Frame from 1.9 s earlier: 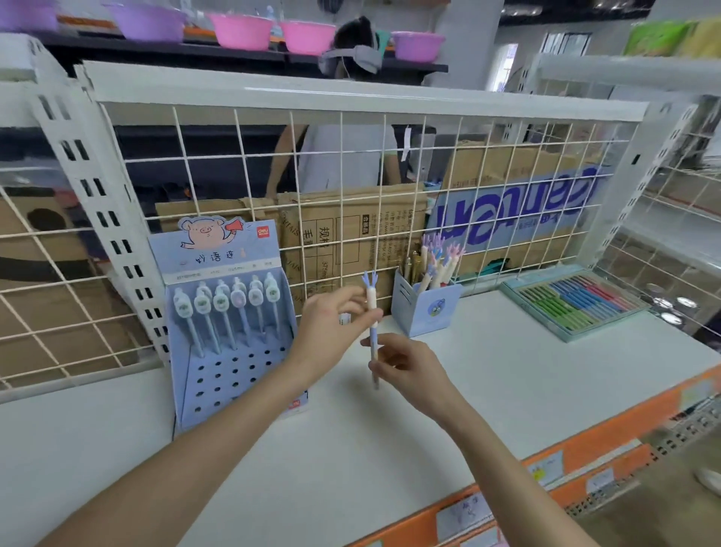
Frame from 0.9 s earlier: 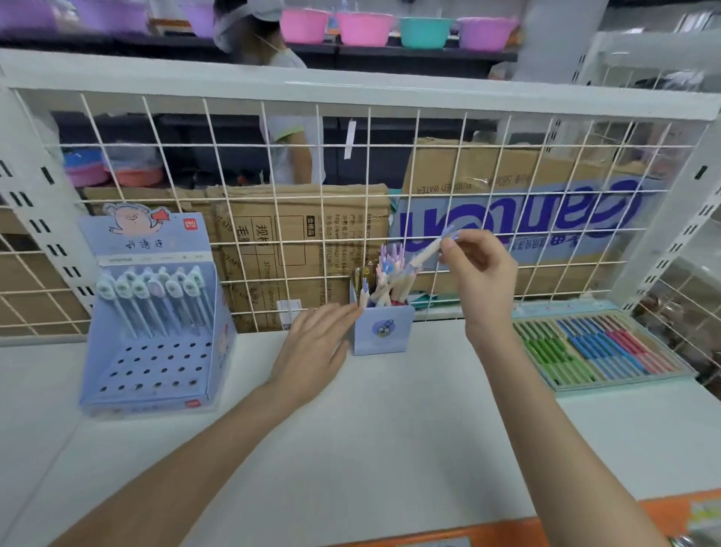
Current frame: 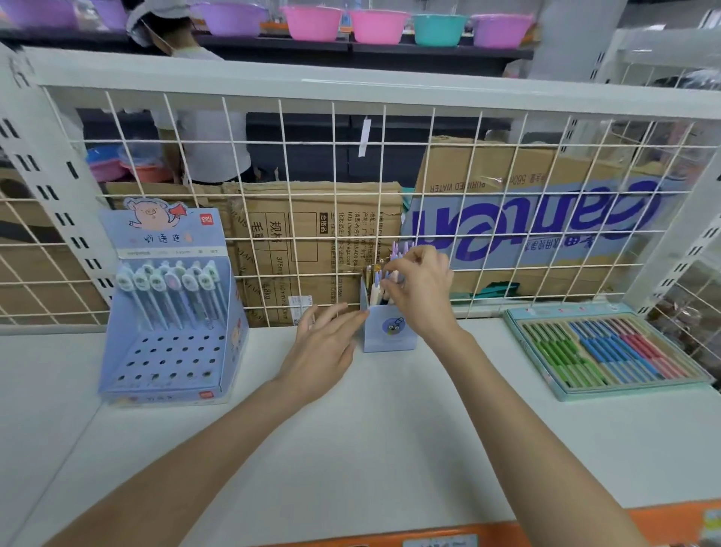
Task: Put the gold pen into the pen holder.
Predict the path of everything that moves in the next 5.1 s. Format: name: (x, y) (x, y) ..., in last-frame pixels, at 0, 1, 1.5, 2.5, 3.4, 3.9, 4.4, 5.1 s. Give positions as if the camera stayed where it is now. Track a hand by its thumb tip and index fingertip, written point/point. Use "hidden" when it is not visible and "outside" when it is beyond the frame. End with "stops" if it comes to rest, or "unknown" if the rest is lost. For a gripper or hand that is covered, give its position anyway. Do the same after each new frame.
black pen: hidden outside outside outside outside outside outside (29, 391)
purple pen with round topper: hidden hidden hidden outside outside outside (94, 333) (135, 296)
left hand: (350, 342)/(363, 315) outside outside outside outside outside outside (17, 341)/(22, 337)
right hand: (385, 281)/(386, 266) outside outside outside outside outside (102, 332)/(102, 317) (138, 303)/(141, 290)

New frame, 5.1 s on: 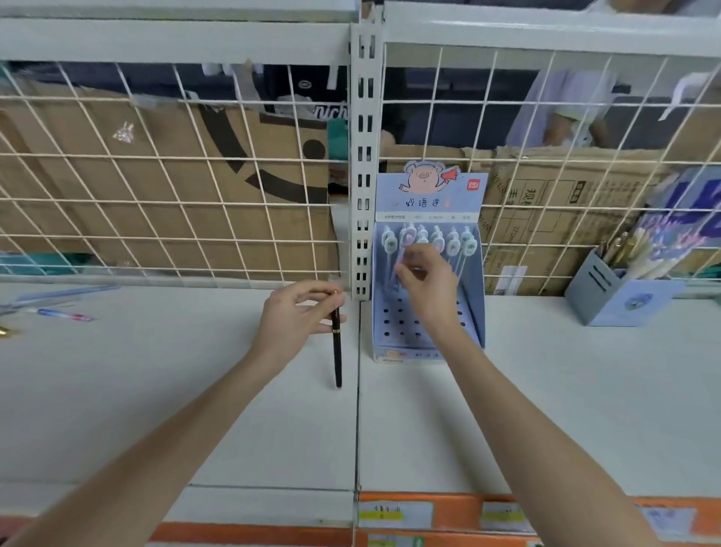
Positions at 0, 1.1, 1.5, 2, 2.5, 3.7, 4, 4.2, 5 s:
black pen: (337, 342) (319, 336) (350, 339) (453, 377) outside outside outside outside outside
purple pen with round topper: (399, 259) (388, 273) (389, 270) (389, 270) (389, 270) hidden hidden hidden hidden
left hand: (340, 296)/(341, 292) (321, 290)/(321, 285) (343, 288)/(345, 284) (454, 341)/(460, 317) outside outside outside outside outside
right hand: (402, 266)/(401, 254) (390, 281)/(391, 280) (360, 342)/(359, 337) (449, 397)/(445, 394) outside outside outside outside outside

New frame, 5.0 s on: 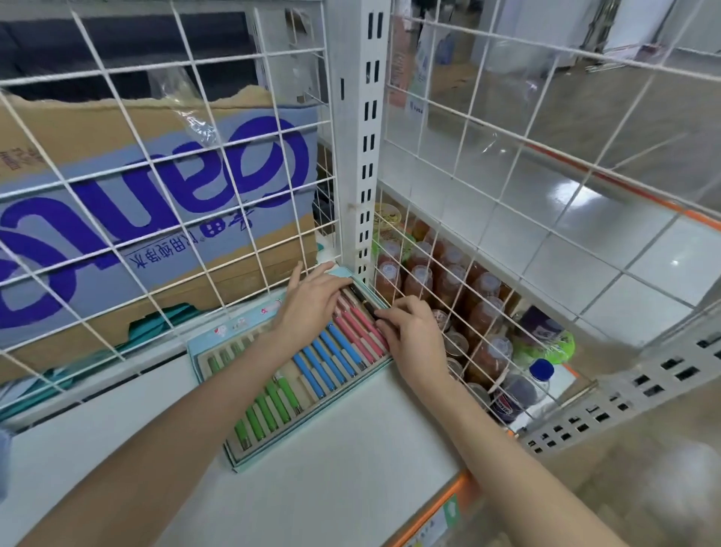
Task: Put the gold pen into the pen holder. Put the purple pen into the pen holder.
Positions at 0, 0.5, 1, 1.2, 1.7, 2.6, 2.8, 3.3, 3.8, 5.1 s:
left hand: (337, 289)/(350, 274) (331, 290)/(351, 276) (322, 295)/(349, 279) (321, 292)/(352, 274) (323, 296)/(358, 273) (313, 307)/(359, 276) (320, 308)/(358, 275) (158, 535)/(143, 476) unknown
right hand: (379, 321)/(377, 309) (377, 321)/(377, 316) (374, 321)/(378, 319) (369, 326)/(379, 319) (365, 329)/(382, 323) (376, 341)/(379, 333) (374, 344)/(381, 338) (283, 413)/(260, 382) outside unknown

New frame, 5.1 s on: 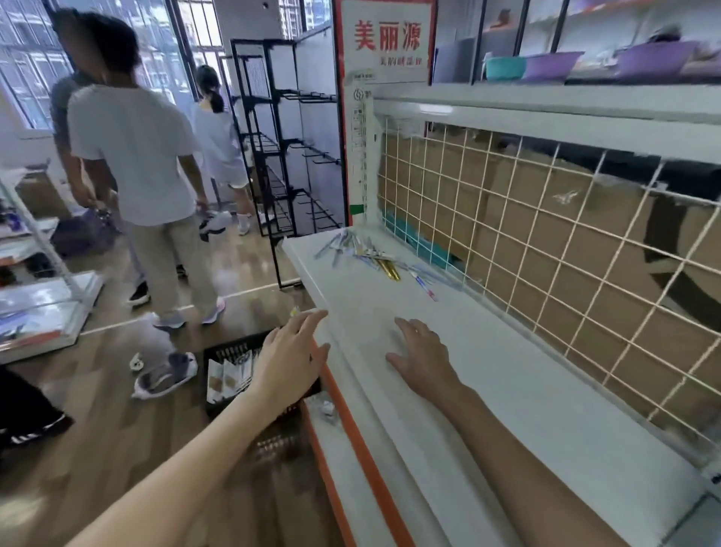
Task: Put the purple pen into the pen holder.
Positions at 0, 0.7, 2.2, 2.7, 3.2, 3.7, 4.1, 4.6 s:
white, blue and pink pen: (425, 286) (425, 286) (401, 307) (428, 283) (616, 420) outside hidden hidden
gold pen: (386, 270) (386, 270) (373, 284) (404, 258) (525, 334) outside hidden hidden
left hand: (326, 345)/(323, 312) (371, 277)/(376, 267) (375, 292)/(376, 288) (406, 281)/(409, 247) (522, 342)/(536, 326) outside unknown
right hand: (387, 351)/(397, 316) (414, 298)/(418, 292) (395, 298)/(391, 305) (420, 288)/(416, 276) (588, 410)/(611, 388) outside unknown

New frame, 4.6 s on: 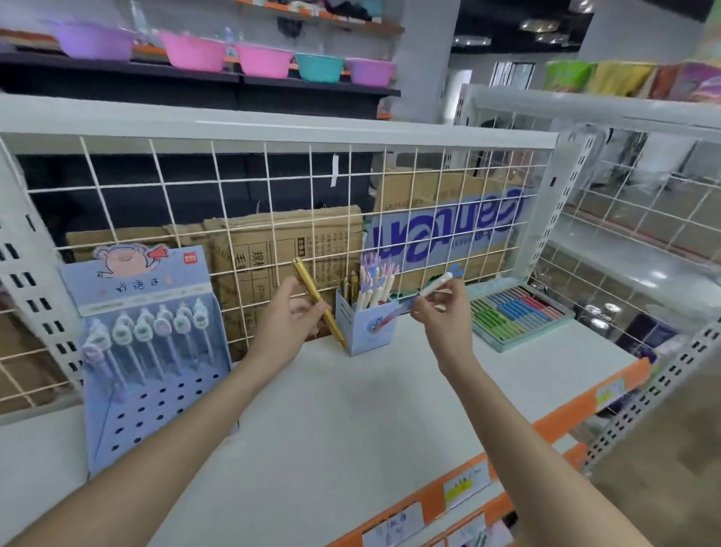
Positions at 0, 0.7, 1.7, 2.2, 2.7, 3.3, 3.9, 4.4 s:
white, blue and pink pen: (412, 301) (382, 278) hidden hidden hidden hidden hidden hidden
gold pen: (320, 302) (316, 282) (329, 279) (330, 276) (338, 265) (340, 259) (360, 231) (352, 246)
left hand: (323, 301)/(310, 287) (321, 279)/(306, 265) (335, 280)/(326, 263) (334, 277)/(328, 262) (341, 267)/(337, 252) (342, 267)/(335, 246) (345, 289)/(343, 269) (340, 295)/(336, 274)
right hand: (416, 298)/(428, 290) (376, 291)/(384, 284) (393, 276)/(371, 255) (411, 273)/(395, 274) (388, 248)/(371, 242) (338, 255)/(329, 237) (364, 213)/(365, 201) (353, 233)/(353, 212)

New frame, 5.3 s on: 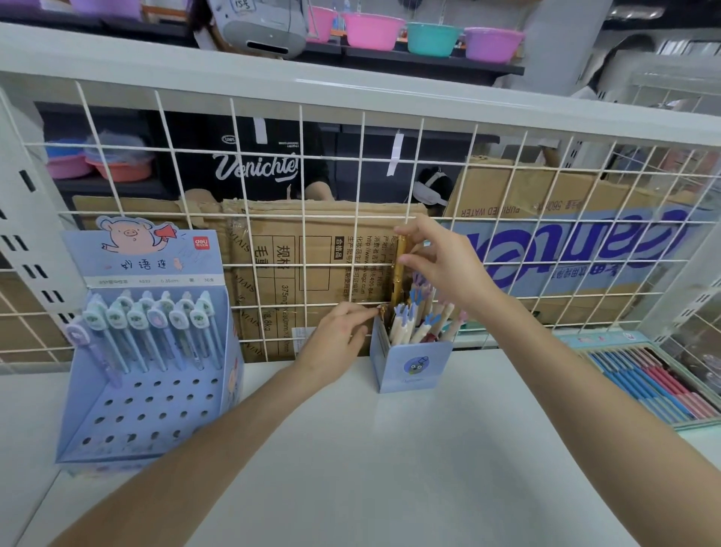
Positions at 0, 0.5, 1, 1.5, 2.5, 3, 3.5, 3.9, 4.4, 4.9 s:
gold pen: (398, 274) (390, 290) (389, 297) (392, 301) hidden hidden hidden hidden hidden hidden
left hand: (362, 324)/(376, 305) (358, 318)/(374, 298) (369, 326)/(389, 303) (342, 332)/(361, 303) outside unknown
right hand: (401, 255)/(394, 231) (397, 271)/(386, 259) (415, 269)/(384, 268) (425, 276)/(385, 279) outside outside outside outside outside outside

